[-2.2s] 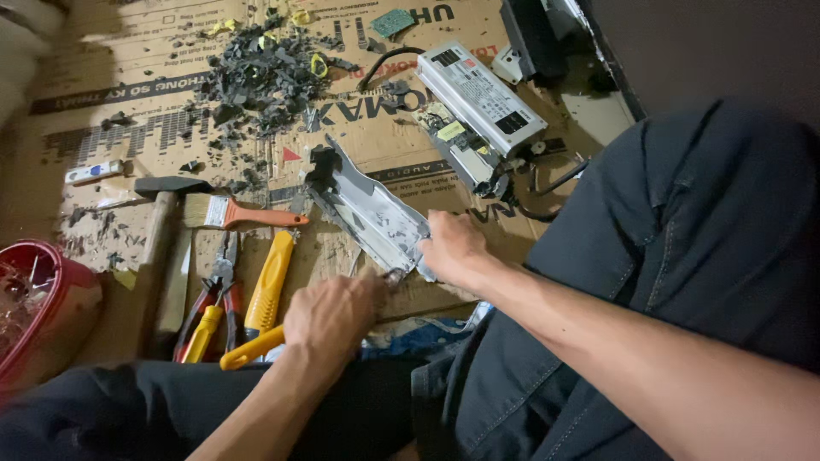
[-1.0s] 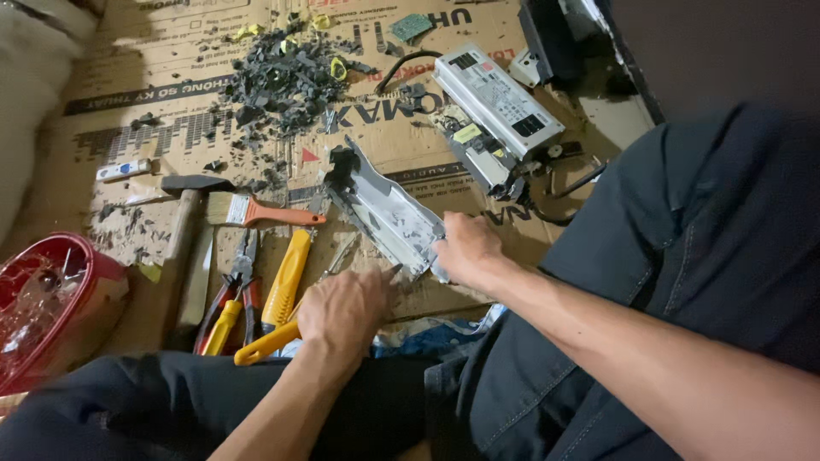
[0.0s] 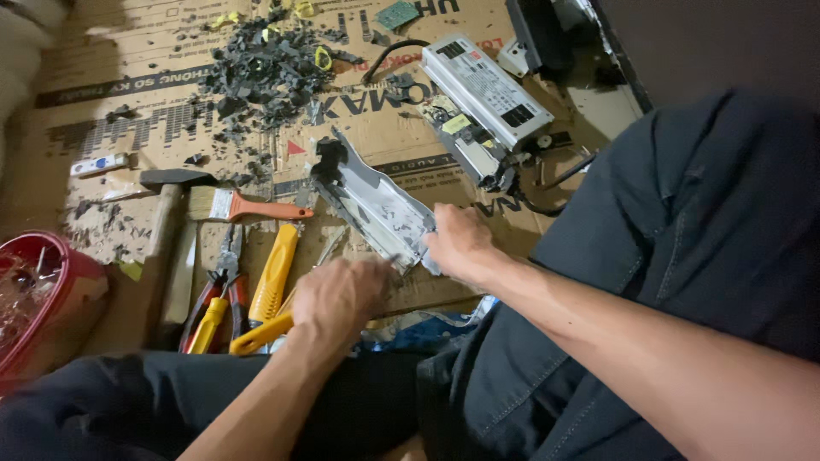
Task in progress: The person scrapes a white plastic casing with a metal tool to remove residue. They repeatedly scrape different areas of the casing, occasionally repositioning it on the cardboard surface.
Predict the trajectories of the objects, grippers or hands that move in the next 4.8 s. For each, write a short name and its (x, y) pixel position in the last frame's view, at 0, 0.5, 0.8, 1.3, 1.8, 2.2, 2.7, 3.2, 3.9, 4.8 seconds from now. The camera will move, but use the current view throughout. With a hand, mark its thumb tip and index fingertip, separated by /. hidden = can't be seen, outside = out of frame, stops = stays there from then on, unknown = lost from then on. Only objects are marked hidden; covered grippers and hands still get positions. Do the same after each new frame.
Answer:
yellow-handled metal scraping tool: (274, 330) (284, 329) (279, 330) (276, 321) (270, 317) (264, 333) (263, 339) (275, 325) (275, 315) (296, 322)
left hand: (370, 291)/(370, 298) (385, 296)/(381, 302) (390, 276)/(373, 292) (376, 284)/(368, 294) (373, 280)/(364, 291) (376, 297)/(365, 301) (393, 275)/(379, 294) (400, 278)/(383, 299) (374, 293)/(368, 300) (381, 287)/(378, 303)

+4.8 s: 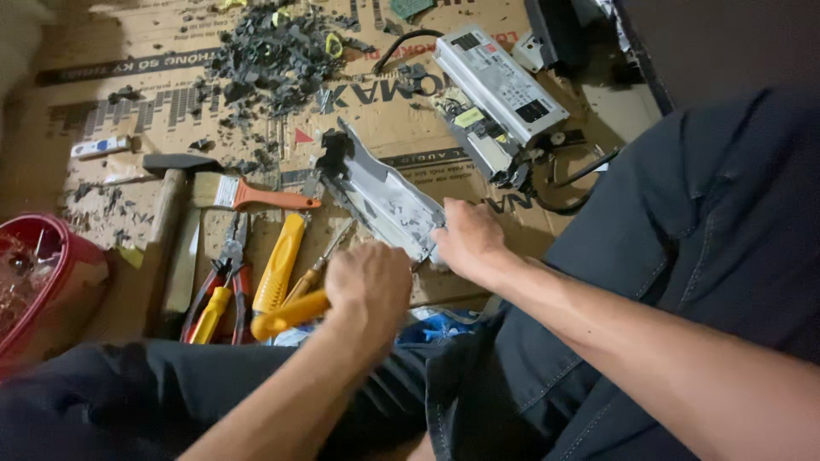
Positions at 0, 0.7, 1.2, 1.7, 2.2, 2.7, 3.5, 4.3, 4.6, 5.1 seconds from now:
yellow-handled metal scraping tool: (302, 310) (294, 349) (289, 350) (284, 351) (278, 352) (281, 334) (292, 327) (279, 322) (283, 324) (299, 353)
left hand: (389, 277)/(385, 293) (380, 270)/(377, 282) (386, 273)/(380, 286) (395, 285)/(380, 303) (397, 283)/(389, 292) (397, 270)/(388, 281) (394, 269)/(391, 284) (376, 249)/(378, 268) (381, 255)/(384, 277) (390, 252)/(388, 275)
right hand: (437, 233)/(444, 211) (429, 240)/(432, 226) (429, 239)/(431, 227) (432, 238)/(436, 222) (430, 234)/(437, 209) stops

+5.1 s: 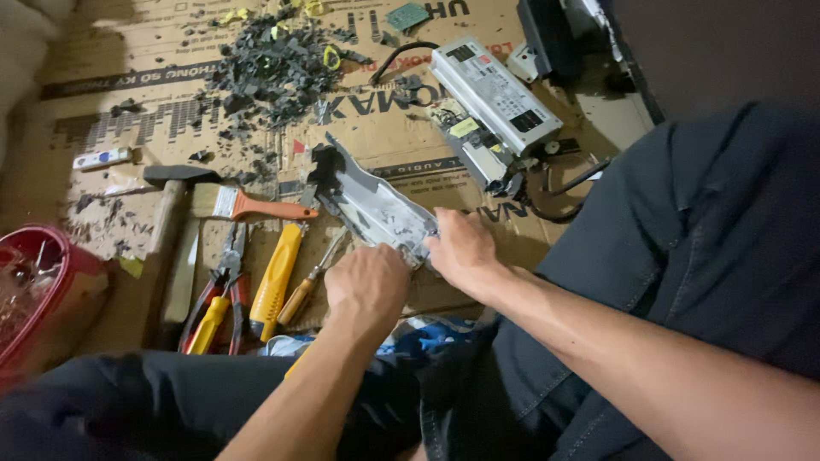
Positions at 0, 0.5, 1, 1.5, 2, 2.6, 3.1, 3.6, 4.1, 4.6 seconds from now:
white casing with dark residue: (373, 206) (374, 206) (373, 206) (375, 204) (372, 204) (373, 204) (369, 208) (433, 171) (425, 183) (424, 183)
yellow-handled metal scraping tool: (296, 364) (296, 356) (288, 352) (285, 358) (328, 301) (376, 238) (368, 233) (229, 338) (260, 346) (280, 350)
left hand: (386, 263)/(385, 284) (385, 265)/(383, 283) (380, 274)/(381, 291) (383, 264)/(384, 284) (390, 256)/(378, 278) (363, 255)/(362, 275) (359, 254)/(351, 267) (368, 254)/(358, 266) (371, 270)/(361, 282) (377, 256)/(369, 284)
right hand: (428, 241)/(436, 216) (429, 242)/(437, 217) (429, 242)/(438, 216) (431, 242)/(438, 217) (428, 243)/(436, 217) (426, 245)/(437, 217) (421, 249)/(432, 237) (445, 214)/(458, 221) (424, 252)/(451, 241) (412, 254)/(435, 258)

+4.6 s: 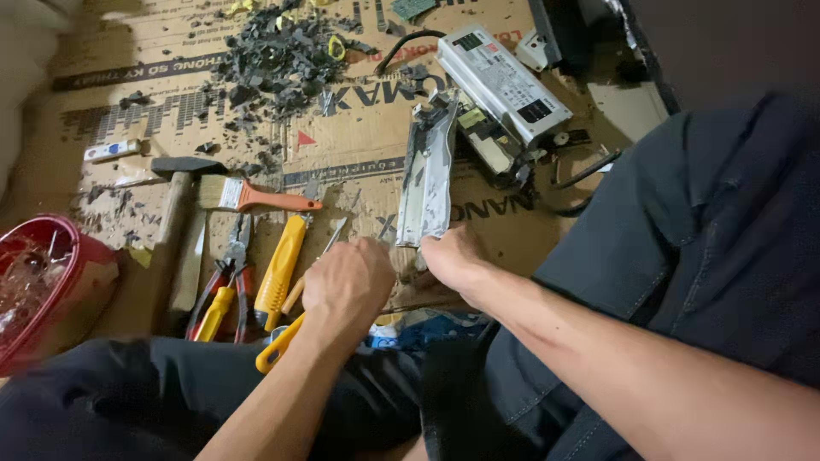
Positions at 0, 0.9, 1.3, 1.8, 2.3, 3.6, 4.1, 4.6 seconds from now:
yellow-handled metal scraping tool: (284, 339) (294, 358) (301, 355) (281, 330) (289, 353) hidden hidden (310, 357)
left hand: (382, 247)/(374, 275) (390, 270)/(378, 282) (389, 263)/(376, 274) (378, 242)/(370, 268) (371, 263)/(374, 285) (386, 264)/(383, 283) (368, 263)/(372, 284) (393, 267)/(392, 292)
right hand: (416, 246)/(440, 250) (419, 244)/(440, 249) (424, 238)/(443, 247) (411, 233)/(434, 242) (408, 240)/(421, 257) (410, 236)/(427, 252) (413, 236)/(426, 247) (413, 233)/(433, 245)

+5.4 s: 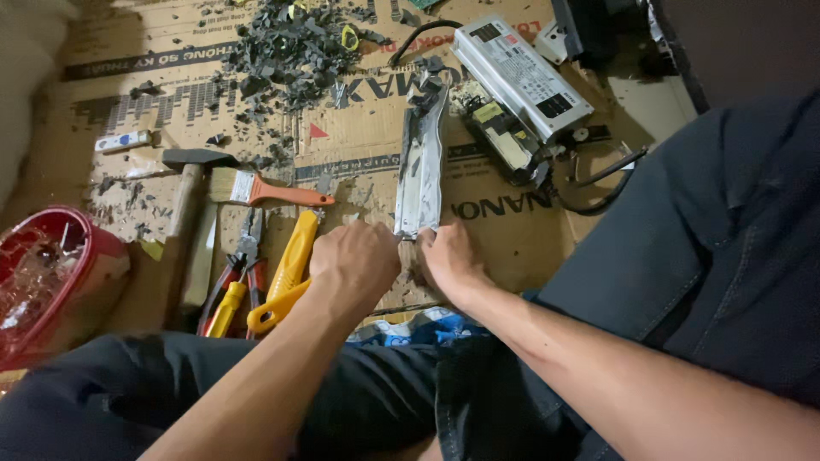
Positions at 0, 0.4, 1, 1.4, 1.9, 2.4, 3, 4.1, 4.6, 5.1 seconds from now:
white casing with dark residue: (422, 159) (411, 153) (417, 155) (400, 174) (399, 178) (401, 178) (399, 176) (410, 182) stops
yellow-handled metal scraping tool: (284, 305) (282, 312) (286, 320) (266, 315) (274, 296) (282, 327) (280, 308) (291, 317) (286, 307) (282, 315)
left hand: (375, 242)/(377, 261) (380, 253)/(376, 270) (382, 253)/(376, 276) (364, 257)/(359, 276) (369, 250)/(362, 264) (372, 268)/(371, 285) (384, 284)/(385, 277) (423, 251)/(392, 283) (411, 255)/(390, 275) (389, 282)/(383, 285)
right hand: (429, 242)/(436, 242) (430, 247)/(430, 251) (420, 249)/(425, 256) (421, 249)/(436, 241) (420, 252)/(433, 246) (422, 245)/(437, 236) (429, 249)/(451, 236) (452, 244)/(457, 252) (445, 239)/(458, 228) (450, 244)/(461, 239)

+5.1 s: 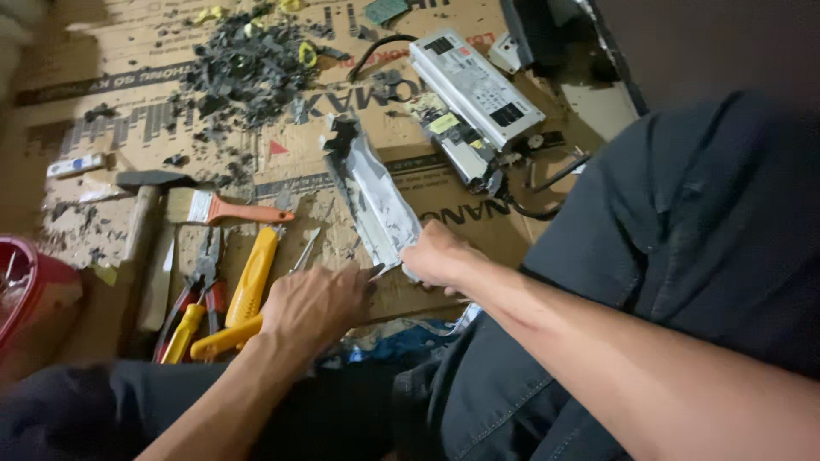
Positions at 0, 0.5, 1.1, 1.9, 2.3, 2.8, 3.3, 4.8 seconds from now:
white casing with dark residue: (370, 195) (372, 188) (371, 189) (371, 189) (370, 189) (355, 187) (359, 187) (351, 188)
yellow-handled metal scraping tool: (237, 336) (233, 300) (243, 247) (244, 301) (266, 337) (256, 344) (265, 361) (268, 361)
left hand: (350, 296)/(345, 298) (351, 279)/(343, 290) (358, 254)/(348, 263) (361, 275)/(356, 290) (379, 274)/(373, 281) (361, 285)/(359, 298) (363, 277)/(365, 297) (376, 279)/(369, 294)
right hand: (412, 254)/(425, 248) (410, 255)/(432, 242) (413, 255)/(428, 243) (403, 263)/(425, 248) (400, 254)/(419, 241) (400, 257)/(412, 254) (400, 258)/(411, 252) (403, 279)/(418, 255)

